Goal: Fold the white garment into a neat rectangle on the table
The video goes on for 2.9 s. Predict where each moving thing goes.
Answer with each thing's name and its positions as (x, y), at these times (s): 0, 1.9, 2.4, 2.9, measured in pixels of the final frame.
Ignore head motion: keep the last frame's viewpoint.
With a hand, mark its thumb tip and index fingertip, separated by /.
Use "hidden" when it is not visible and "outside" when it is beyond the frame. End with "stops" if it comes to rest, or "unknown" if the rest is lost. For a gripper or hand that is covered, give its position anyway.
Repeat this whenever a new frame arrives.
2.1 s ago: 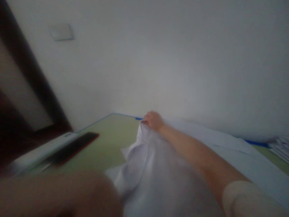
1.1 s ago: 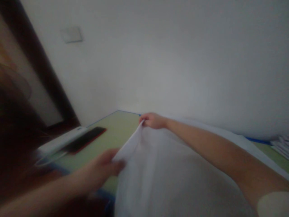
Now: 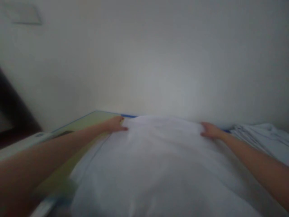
white shirt: (163, 166) (165, 155) (173, 154) (174, 165)
left hand: (126, 129)/(123, 121) (124, 127)/(126, 127) (135, 113)/(134, 112) (125, 127)/(130, 123)
right hand: (202, 133)/(199, 124) (207, 131)/(201, 129) (223, 123)/(224, 123) (221, 152)/(212, 142)

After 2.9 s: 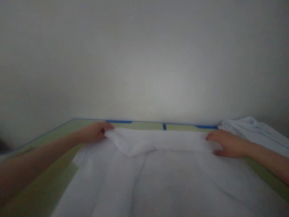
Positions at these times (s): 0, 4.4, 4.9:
white shirt: (163, 175) (167, 174) (164, 166)
left hand: (107, 136)/(114, 130) (132, 131)/(130, 132) (131, 122)/(128, 123)
right hand: (210, 154)/(201, 143) (214, 137)/(216, 139) (211, 134)/(212, 132)

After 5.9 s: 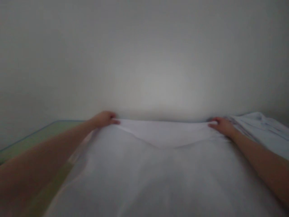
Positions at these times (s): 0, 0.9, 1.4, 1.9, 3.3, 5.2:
white shirt: (163, 166) (164, 166) (161, 166) (160, 166) (158, 140) (153, 140)
left hand: (119, 123)/(114, 122) (125, 138)/(127, 127) unknown
right hand: (209, 125)/(211, 122) (218, 145)/(211, 133) (259, 189)/(240, 169) outside/(264, 188) (221, 131)/(220, 130) unknown

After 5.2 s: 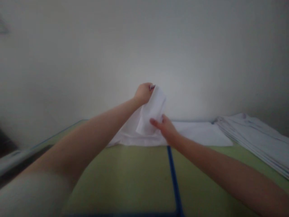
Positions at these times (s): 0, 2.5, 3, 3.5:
white shirt: (158, 133) hidden (167, 135) (168, 136)

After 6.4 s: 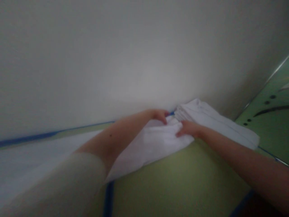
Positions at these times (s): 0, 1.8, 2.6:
white shirt: (115, 158) (114, 155) (127, 148)
left hand: (167, 124)/(172, 116) (90, 144)/(96, 137) unknown

